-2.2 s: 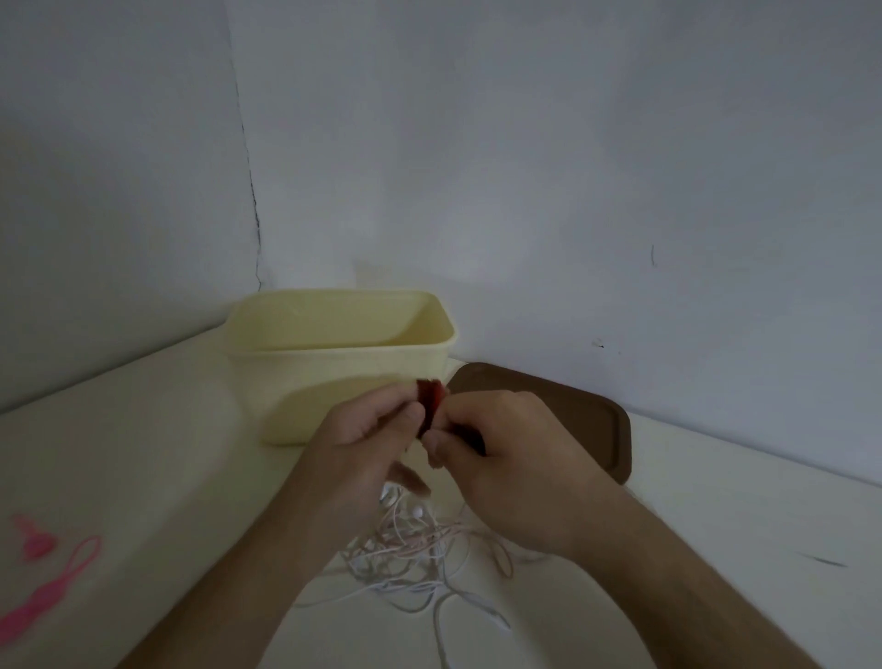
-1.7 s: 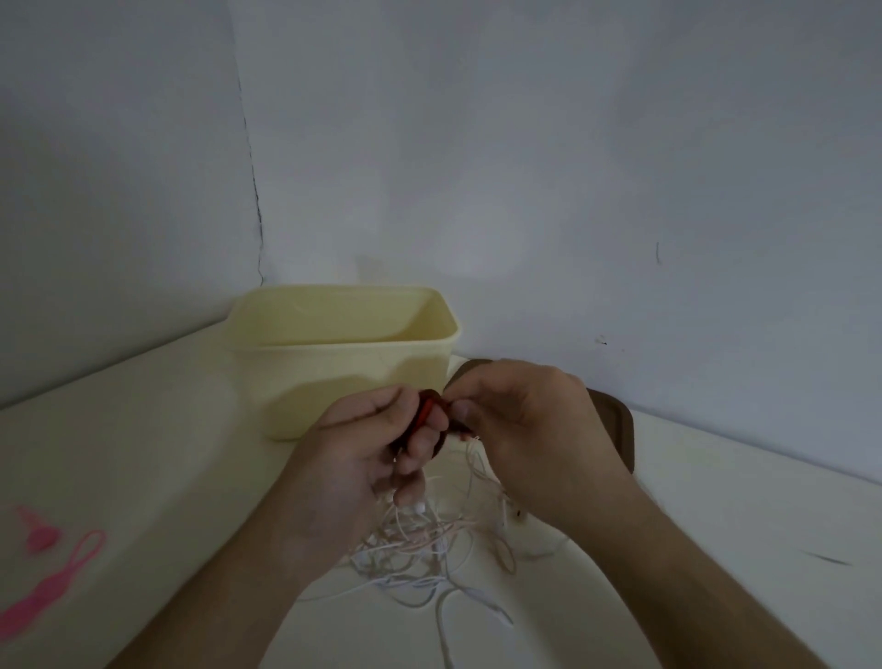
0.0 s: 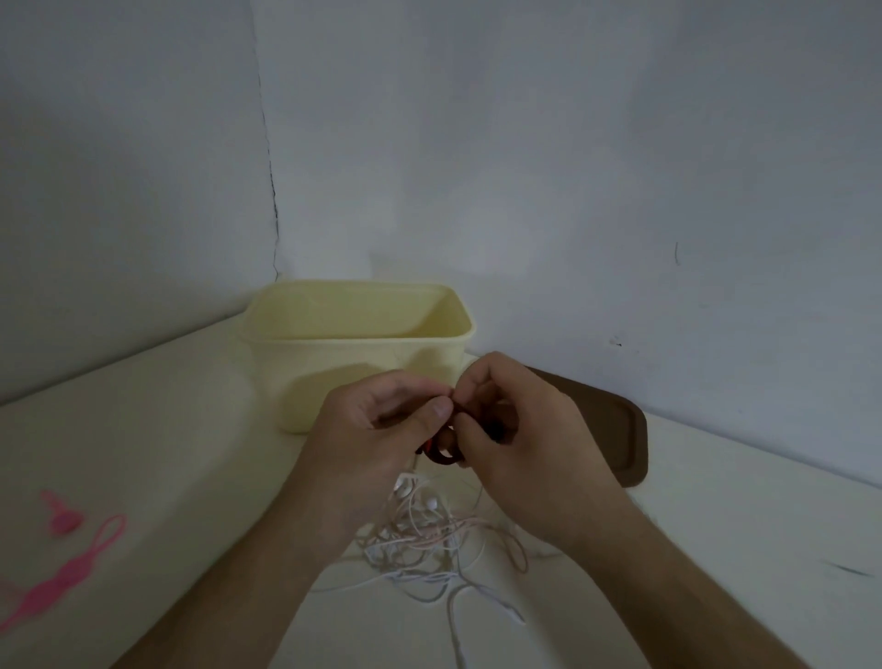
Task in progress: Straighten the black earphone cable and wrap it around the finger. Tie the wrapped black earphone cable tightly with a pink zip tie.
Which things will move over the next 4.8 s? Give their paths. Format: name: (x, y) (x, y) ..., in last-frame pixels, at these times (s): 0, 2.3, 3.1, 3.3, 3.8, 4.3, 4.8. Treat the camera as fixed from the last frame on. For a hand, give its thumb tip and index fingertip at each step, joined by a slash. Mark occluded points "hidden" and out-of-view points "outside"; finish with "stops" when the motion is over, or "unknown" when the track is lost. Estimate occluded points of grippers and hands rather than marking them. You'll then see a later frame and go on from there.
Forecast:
black and red earphone cable: (444, 441) (378, 417) (449, 455) (451, 458) (444, 465) (450, 451) (454, 445)
pink silicone zip tie: (62, 516) (331, 346) (467, 401) (471, 394) (462, 409) (471, 407) (470, 401)
left hand: (441, 407)/(453, 397) (382, 368)/(389, 373) (445, 416)/(451, 415) (452, 416)/(457, 416) (444, 420)/(451, 420) (459, 453)/(463, 420) (451, 447)/(461, 417)
right hand: (459, 416)/(466, 414) (359, 353)/(369, 358) (499, 396)/(485, 398) (449, 417)/(473, 419) (440, 449)/(455, 420) (449, 428)/(466, 449) (456, 426)/(479, 451)

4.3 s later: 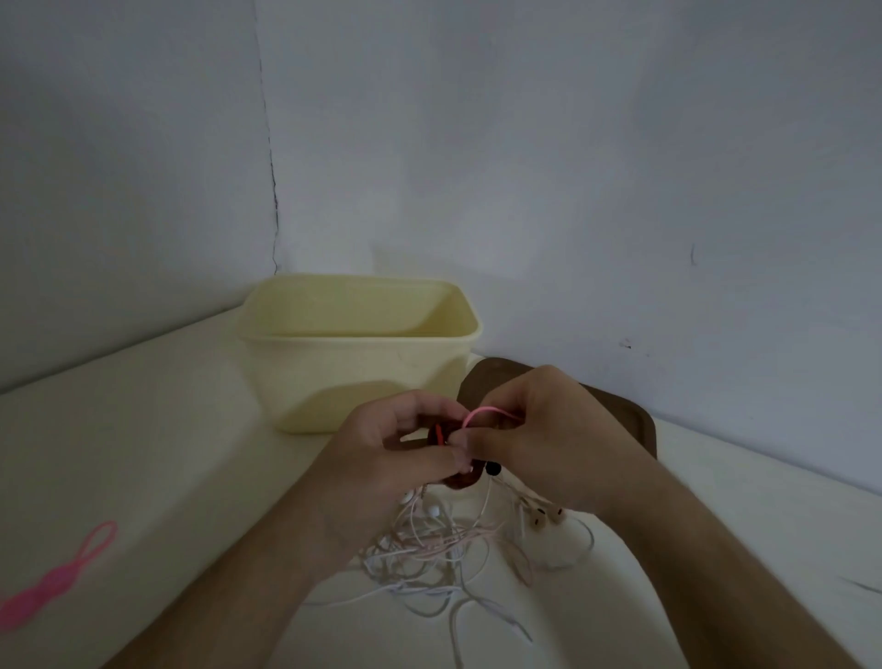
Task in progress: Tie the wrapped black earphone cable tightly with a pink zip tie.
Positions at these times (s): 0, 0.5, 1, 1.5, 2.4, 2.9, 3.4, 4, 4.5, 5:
black and red earphone cable: (456, 458) (460, 451) (455, 452) (460, 454) (440, 425) (443, 417) (441, 423) (434, 419) (445, 425) (440, 425)
pink silicone zip tie: (480, 412) (479, 406) (463, 427) (475, 417) (451, 415) (442, 405) (442, 408) (434, 401) (441, 408) (436, 407)
left hand: (466, 461)/(471, 426) (457, 453)/(468, 423) (454, 445)/(457, 426) (459, 448)/(462, 430) (439, 420)/(446, 403) (436, 416)/(437, 398) (436, 416)/(437, 398) (426, 415)/(429, 396) (432, 424)/(438, 404) (434, 419)/(434, 397)
right hand: (456, 433)/(473, 456) (462, 431)/(487, 458) (466, 410)/(496, 458) (473, 406)/(474, 400) (450, 432)/(453, 424) (462, 426)/(443, 418) (451, 434)/(444, 403) (433, 428)/(438, 405) (444, 430)/(444, 410) (443, 422)/(459, 405)

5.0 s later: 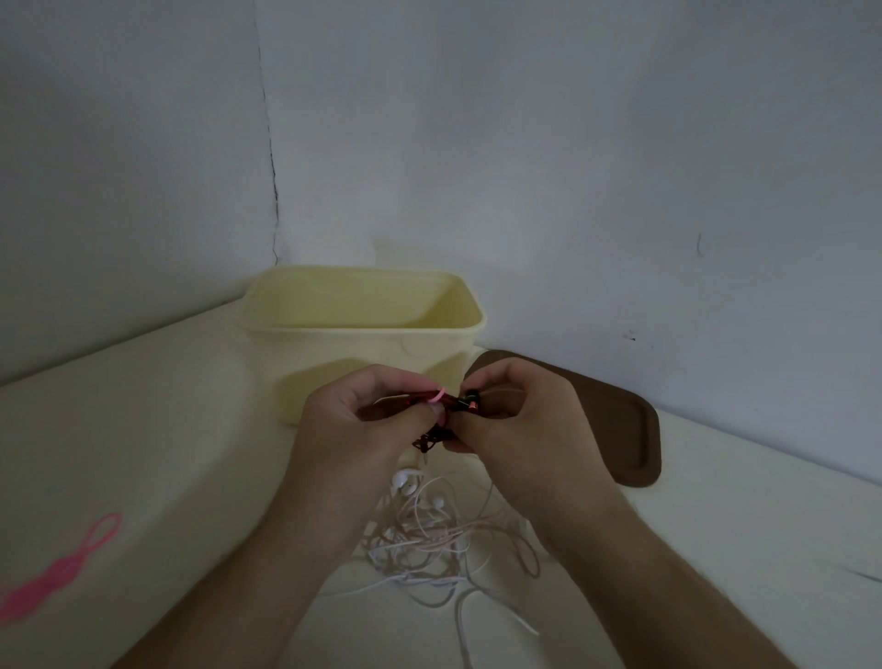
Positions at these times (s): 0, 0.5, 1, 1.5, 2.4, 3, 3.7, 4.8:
pink silicone zip tie: (440, 399) (442, 404) (451, 407) (453, 414) (432, 404) (438, 404) (437, 402) (438, 412)
right hand: (446, 414)/(462, 396) (441, 421)/(447, 405) (456, 427)/(447, 406) (463, 433)/(451, 415) (452, 436)/(442, 405) (460, 414)/(458, 406) (469, 419)/(453, 403) (455, 436)/(452, 413)

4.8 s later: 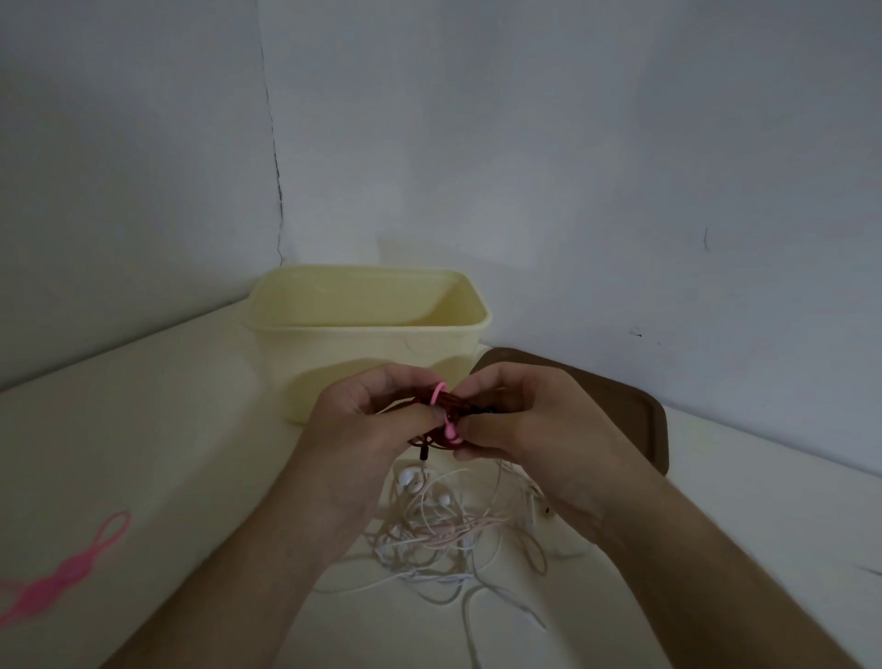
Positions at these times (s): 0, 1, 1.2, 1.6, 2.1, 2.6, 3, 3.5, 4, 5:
black and red earphone cable: (444, 418) (455, 415) (451, 412) (439, 407) (445, 413) (455, 426) (457, 434) (460, 433) (445, 432) (470, 408)
pink silicone zip tie: (444, 410) (449, 406) (447, 403) (435, 396) (447, 388) (465, 384) (451, 386) (455, 387) (437, 386) (455, 367)
left hand: (447, 418)/(445, 385) (451, 414)/(447, 382) (456, 416)/(445, 385) (435, 408)/(444, 394) (437, 400)/(439, 382) (439, 392)/(456, 385) (450, 403)/(445, 375) (445, 404)/(451, 374) (429, 389)/(443, 370) (449, 400)/(460, 388)
right hand: (461, 434)/(458, 411) (460, 424)/(465, 410) (462, 422)/(463, 405) (449, 412)/(462, 380) (468, 391)/(469, 395) (471, 378)/(471, 385) (457, 386)/(471, 407) (467, 403)/(472, 405) (451, 415)/(437, 407) (480, 377)/(472, 393)

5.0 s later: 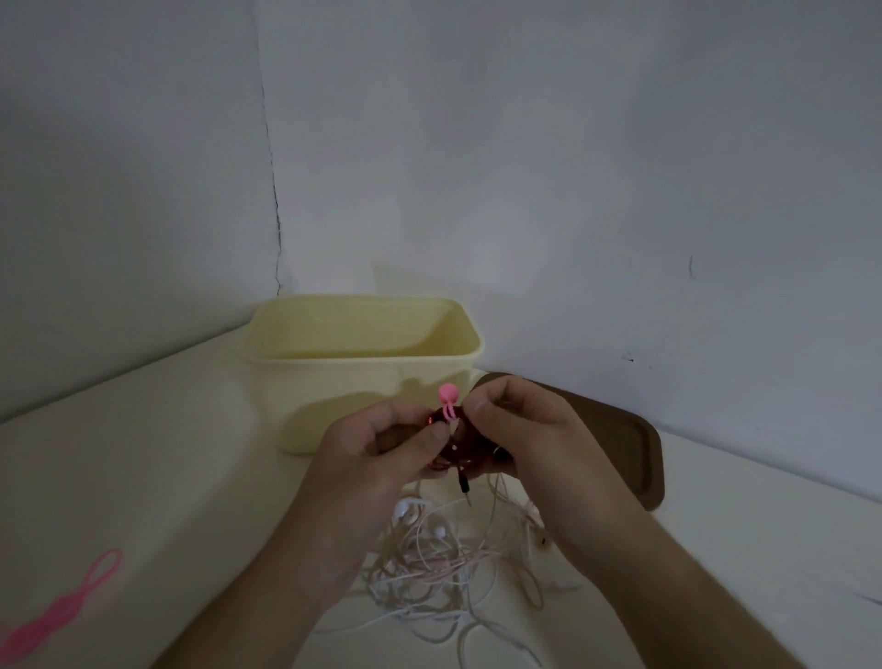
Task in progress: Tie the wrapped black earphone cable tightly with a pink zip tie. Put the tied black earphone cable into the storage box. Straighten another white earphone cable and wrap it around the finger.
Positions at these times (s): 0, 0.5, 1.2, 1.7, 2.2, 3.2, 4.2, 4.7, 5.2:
black and red earphone cable: (463, 440) (449, 457) (431, 332) (323, 373) hidden hidden hidden hidden hidden
pink silicone zip tie: (448, 399) (449, 409) (458, 305) (342, 365) hidden hidden hidden hidden hidden
pale yellow storage box: (364, 367) (364, 367) (355, 363) (346, 359) (369, 369) stops
tangled white and pale pink earphone cables: (440, 571) (440, 571) (440, 571) (440, 571) (440, 571) (432, 558) (435, 556) (425, 559) (419, 563)
left hand: (442, 431)/(453, 419) (437, 427)/(439, 402) (359, 396)/(353, 427) (356, 387)/(366, 394) (394, 436)/(407, 433) (429, 468)/(442, 464) (428, 445)/(382, 490) (403, 416)/(429, 440) (429, 434)/(416, 479)
right hand: (473, 407)/(465, 424) (452, 431)/(452, 435) (460, 325)/(461, 334) (427, 334)/(403, 326) (578, 435)/(545, 453) (536, 455)/(529, 443) (591, 347)/(578, 359) (564, 467)/(567, 479) (552, 356)/(546, 404)

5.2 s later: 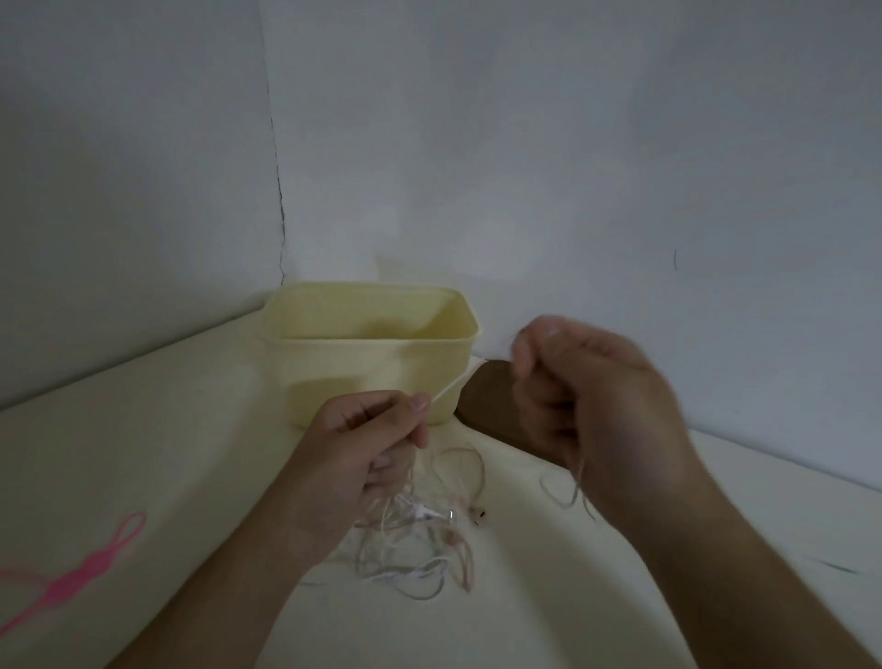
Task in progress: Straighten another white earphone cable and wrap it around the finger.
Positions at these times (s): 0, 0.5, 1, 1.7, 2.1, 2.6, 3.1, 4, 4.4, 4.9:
tangled white and pale pink earphone cables: (416, 521) (403, 524) (404, 521) (425, 508) (431, 509) (408, 494) (404, 502) (422, 511) (397, 511) (403, 518)
left hand: (426, 406)/(414, 447) (432, 411)/(444, 433) (442, 439)/(458, 433) (430, 444)/(448, 443) (454, 475)/(465, 467) (411, 409)/(423, 408) (410, 409)/(414, 403) (432, 424)/(453, 438) (413, 409)/(426, 435) (416, 420)/(430, 448)
right hand: (537, 338)/(530, 378) (561, 381)/(541, 343) (500, 382)/(489, 422) (555, 322)/(512, 343) (555, 323)/(507, 332) (563, 321)/(514, 332) (586, 317)/(542, 320) (561, 310)/(517, 324) (493, 424)/(511, 366) (431, 437)/(449, 443)

